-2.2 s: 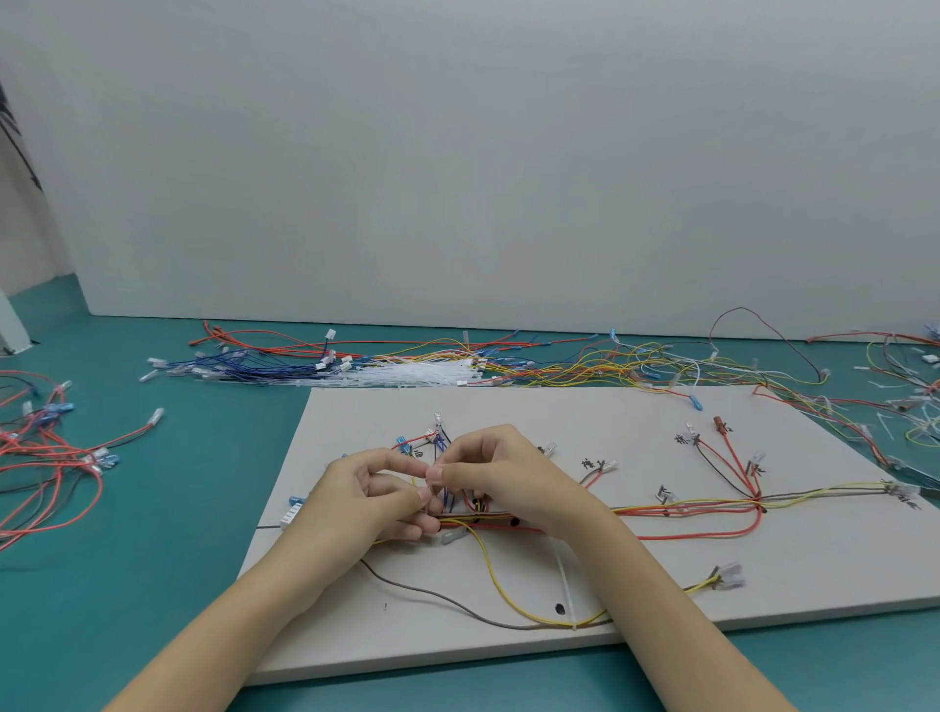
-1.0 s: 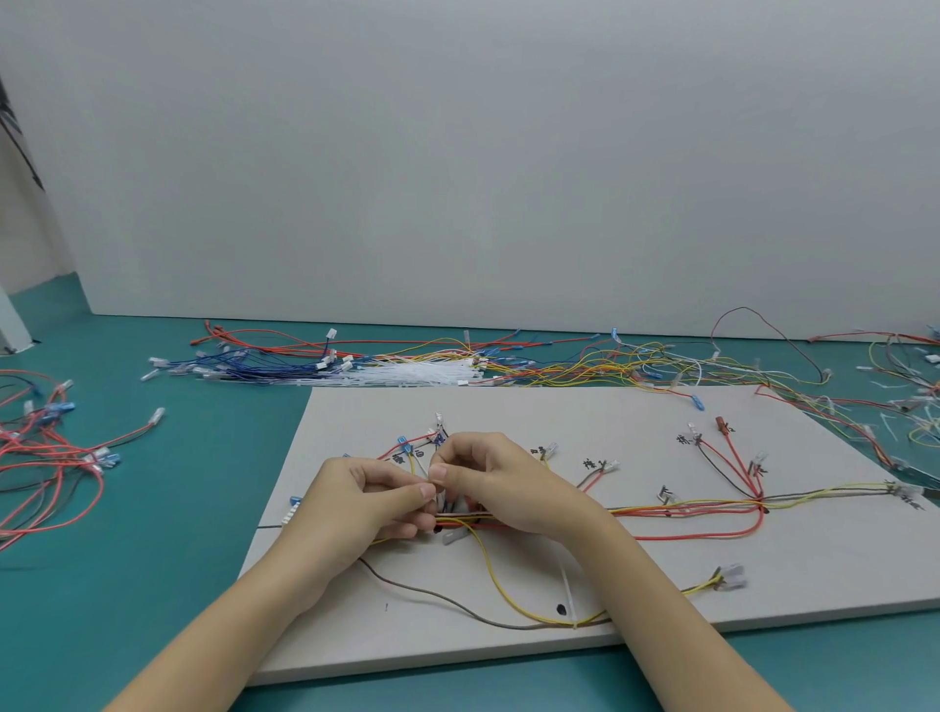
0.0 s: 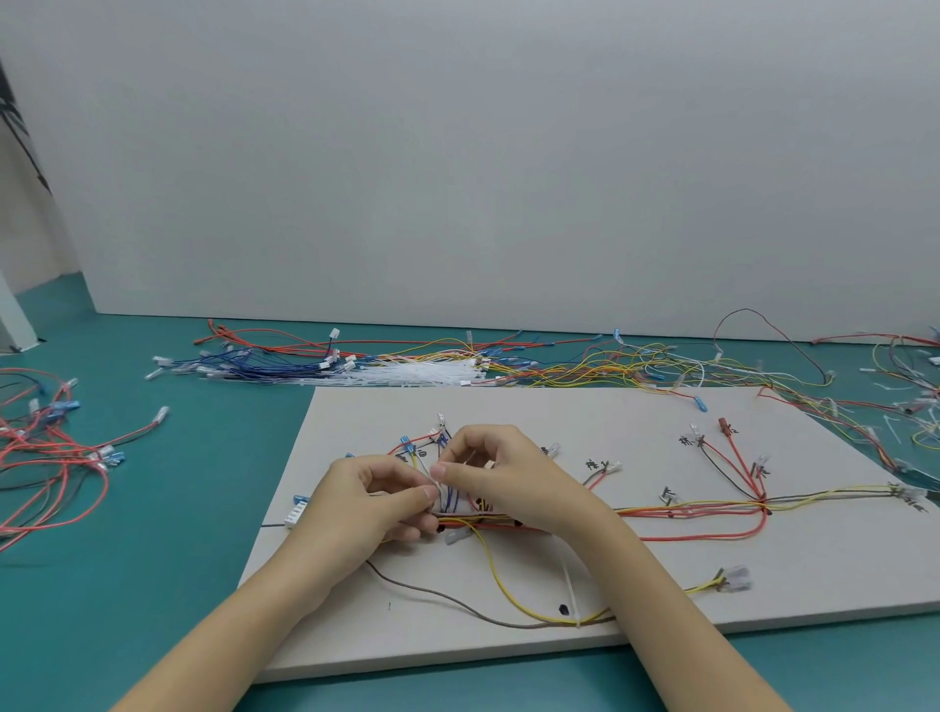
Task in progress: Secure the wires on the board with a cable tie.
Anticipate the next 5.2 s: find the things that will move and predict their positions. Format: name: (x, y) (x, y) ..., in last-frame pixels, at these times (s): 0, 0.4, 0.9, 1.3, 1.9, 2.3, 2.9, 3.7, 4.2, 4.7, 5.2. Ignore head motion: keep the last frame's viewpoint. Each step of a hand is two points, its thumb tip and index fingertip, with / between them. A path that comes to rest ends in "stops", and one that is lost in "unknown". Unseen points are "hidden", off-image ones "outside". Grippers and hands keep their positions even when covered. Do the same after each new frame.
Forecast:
left hand: (434, 492)/(436, 496) (435, 493)/(435, 494) (435, 496)/(432, 499) (433, 499)/(441, 495) (433, 497)/(431, 505) (431, 496)/(436, 498) (435, 501)/(433, 508) (436, 493)/(438, 498) (443, 494)/(438, 509) (434, 502)/(437, 511) (435, 510)/(438, 520)
right hand: (430, 465)/(439, 472) (430, 473)/(434, 478) (432, 471)/(434, 477) (425, 479)/(429, 481) (429, 474)/(433, 479) (424, 475)/(431, 478) (429, 474)/(436, 476) (426, 475)/(433, 481) (422, 487)/(437, 481) (448, 521)/(456, 512) (436, 492)/(444, 488)

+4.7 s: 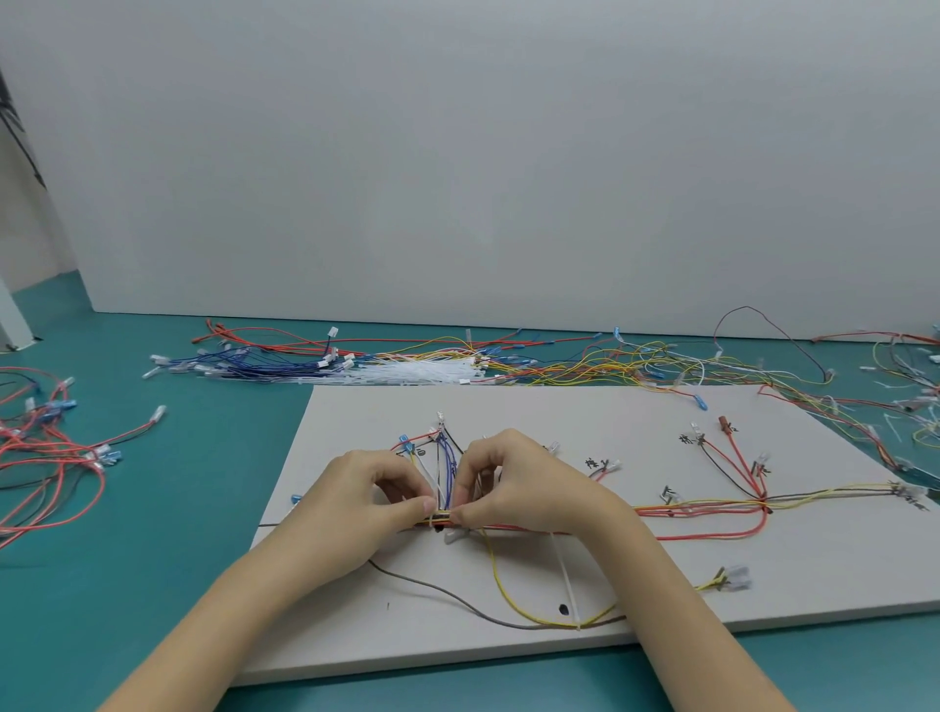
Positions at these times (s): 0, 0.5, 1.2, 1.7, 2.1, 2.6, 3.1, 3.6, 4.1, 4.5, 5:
white cable tie: (432, 506) (433, 489) (431, 486) (432, 493) (434, 495) (433, 498) (435, 489) (433, 497) (431, 484) stops
left hand: (434, 501)/(436, 510) (434, 509)/(437, 519) (432, 515)/(434, 525) (440, 521)/(438, 516) (439, 522)/(436, 527) (440, 519)/(445, 524) (438, 515)/(438, 517) (438, 518)/(448, 510) (439, 492)/(434, 509) (445, 508)/(438, 521) (444, 497)/(439, 515)
right hand: (447, 520)/(455, 511) (435, 491)/(443, 487) (431, 475)/(436, 475) (426, 477)/(435, 491) (424, 468)/(438, 485) (420, 481)/(439, 496) (425, 454)/(438, 476) (421, 478)/(441, 495) (504, 418)/(501, 426) (490, 438)/(489, 446) (496, 434)/(494, 443)

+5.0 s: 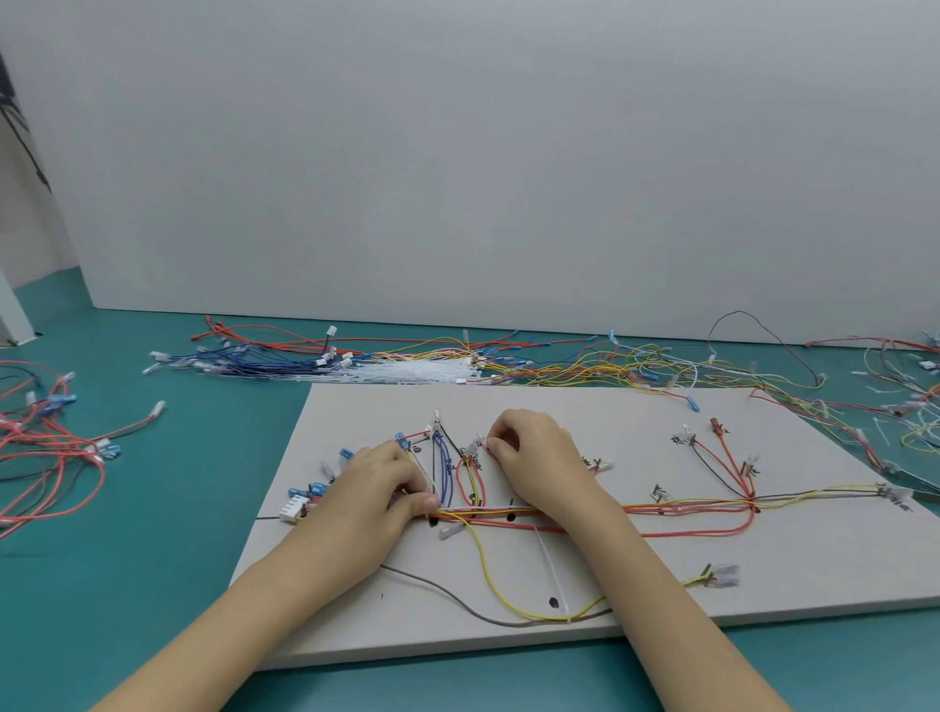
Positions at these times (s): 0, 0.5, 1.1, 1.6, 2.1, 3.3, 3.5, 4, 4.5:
white cable tie: hidden hidden hidden hidden (295, 389) (477, 383) (512, 403) (500, 404) (490, 398)
left hand: (438, 492)/(433, 510) (312, 368)/(327, 367) (308, 410)/(310, 379) (297, 400)/(299, 380) (267, 397)/(264, 382) (472, 407)/(470, 400) (470, 453)/(473, 455) (491, 420)/(497, 421) (457, 406)/(464, 410)
right hand: (490, 432)/(489, 441) (489, 435)/(485, 444) (488, 435)/(486, 443) (488, 433)/(486, 442) (486, 435)/(487, 443) (502, 386)/(500, 384) (528, 377)/(527, 371) (514, 383)/(514, 380) (524, 379)/(520, 383)

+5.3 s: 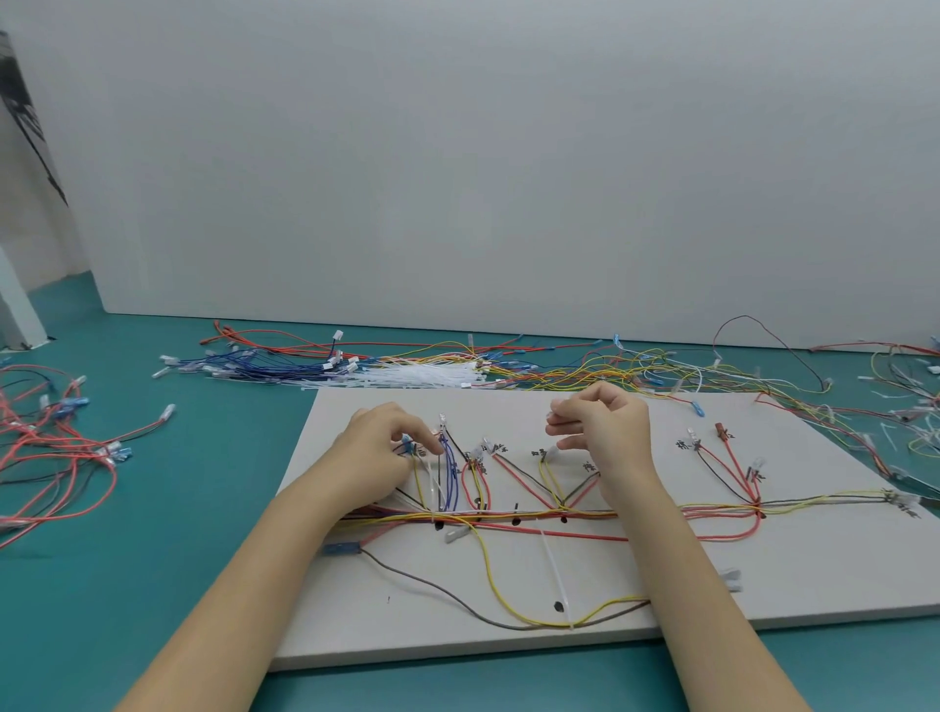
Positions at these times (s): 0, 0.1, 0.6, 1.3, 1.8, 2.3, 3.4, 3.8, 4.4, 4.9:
white cable tie: (555, 437) (549, 444) (512, 468) (493, 481) (493, 477) (547, 452) (554, 484) (542, 470) (547, 431) (516, 409)
black wire with white connector: (457, 534) (457, 534) (457, 534) (457, 534) (457, 534) (457, 534) (471, 558) (471, 551) (481, 562) (477, 584)
left hand: (403, 452)/(447, 452) (400, 439)/(444, 457) (463, 488)/(471, 478) (478, 483)/(476, 487) (474, 476)/(468, 484) (436, 408)/(439, 414) (481, 577)/(453, 575) (467, 574)/(455, 571) (512, 579)/(485, 587) (488, 438)/(484, 419)
right hand: (555, 406)/(562, 409) (558, 408)/(564, 409) (547, 433)/(554, 431) (510, 459)/(530, 459) (505, 459)/(519, 458) (548, 401)/(553, 408) (514, 427)/(520, 436) (509, 434)/(516, 442) (546, 397)/(541, 404) (549, 387)/(540, 395)

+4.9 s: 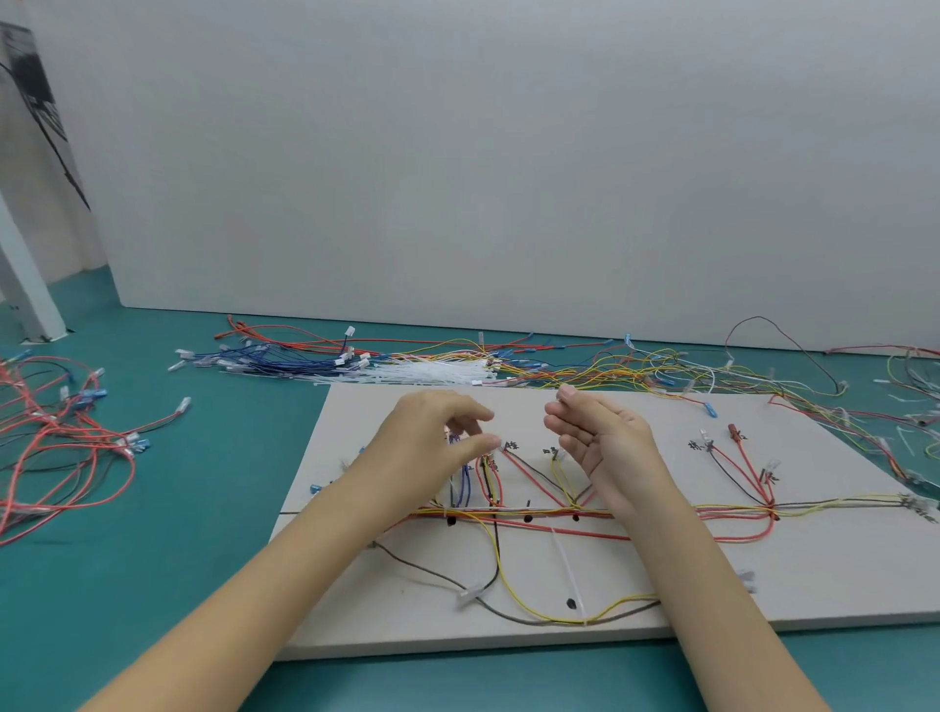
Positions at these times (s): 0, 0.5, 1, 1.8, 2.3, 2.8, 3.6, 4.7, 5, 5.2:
white cable tie: (529, 408) (519, 416) (563, 446) (507, 470) (504, 469) (488, 474) (490, 471) (482, 461) (469, 448) (472, 449)
left hand: (501, 436)/(497, 417) (480, 429)/(492, 422) (455, 421)/(464, 429) (485, 465)/(481, 469) (480, 460)/(472, 456) (470, 442)/(471, 450) (500, 455)/(487, 472) (480, 468)/(491, 461) (484, 462)/(473, 445) (485, 463)/(476, 449)
right hand: (562, 387)/(553, 394) (553, 396)/(553, 398) (571, 406)/(578, 407) (528, 444)/(536, 442) (522, 445)/(530, 445) (497, 458)/(507, 459) (493, 461)/(496, 463) stops

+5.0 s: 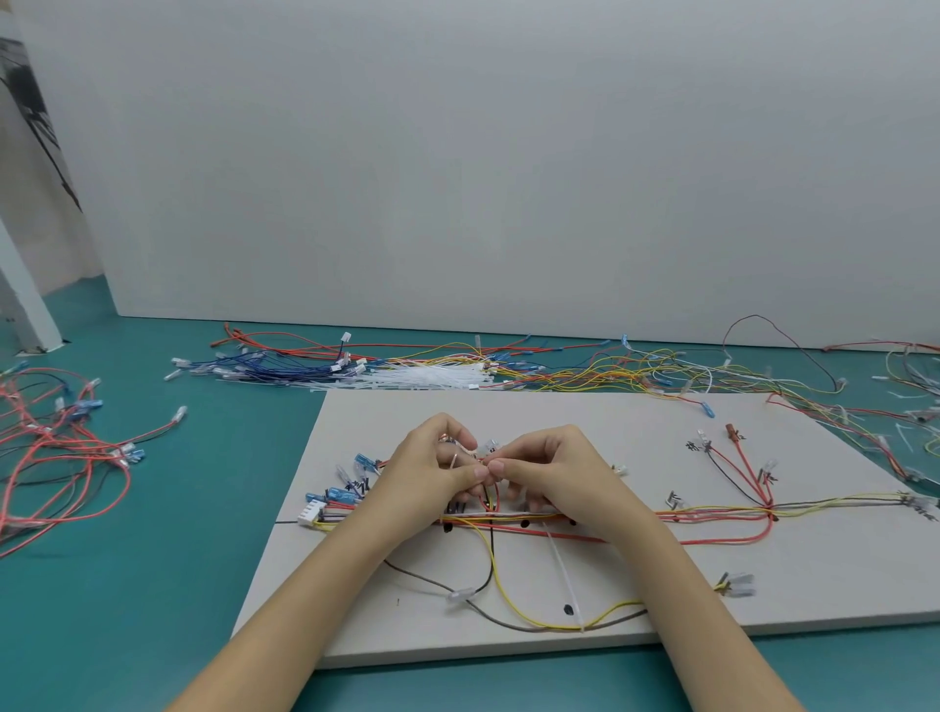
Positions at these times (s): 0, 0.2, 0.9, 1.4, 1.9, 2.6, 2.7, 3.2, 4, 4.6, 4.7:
white cable tie: (466, 452) (469, 453) (468, 449) (474, 455) (481, 465) (490, 471) (491, 471) (493, 475) (490, 474) stops
left hand: (481, 467)/(469, 450) (481, 467)/(472, 453) (485, 465)/(474, 452) (486, 466)/(483, 458) (492, 466)/(489, 461) (499, 462)/(499, 464) (500, 462)/(500, 462) (492, 465)/(493, 467) (485, 471)/(486, 476) stops
right hand: (491, 465)/(483, 465) (492, 462)/(487, 464) (489, 460)/(488, 468) (490, 454)/(492, 470) (490, 458)/(492, 468) (491, 451)/(493, 464) (492, 449)/(495, 463) (491, 448)/(495, 462) (487, 451)/(499, 475) (497, 437)/(501, 458) (498, 438)/(502, 462)

